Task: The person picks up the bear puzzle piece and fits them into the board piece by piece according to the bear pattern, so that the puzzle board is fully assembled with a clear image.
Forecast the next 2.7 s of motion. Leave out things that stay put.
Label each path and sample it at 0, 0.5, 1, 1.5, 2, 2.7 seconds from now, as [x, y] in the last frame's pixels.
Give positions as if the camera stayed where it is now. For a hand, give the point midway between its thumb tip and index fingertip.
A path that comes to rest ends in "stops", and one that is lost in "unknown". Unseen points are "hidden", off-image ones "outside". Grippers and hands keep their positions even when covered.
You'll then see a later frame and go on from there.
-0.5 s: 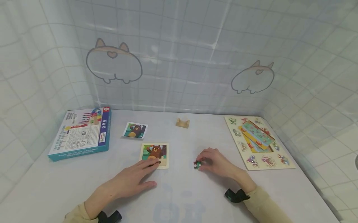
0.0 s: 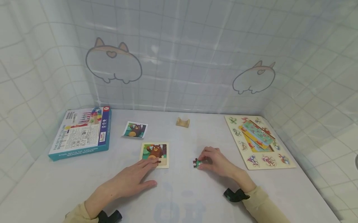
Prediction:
small green and brown jigsaw piece: [197, 163] [192, 161] [172, 160] [164, 158] stops
right hand: [193, 167] [189, 165] [168, 162] [158, 161] stops

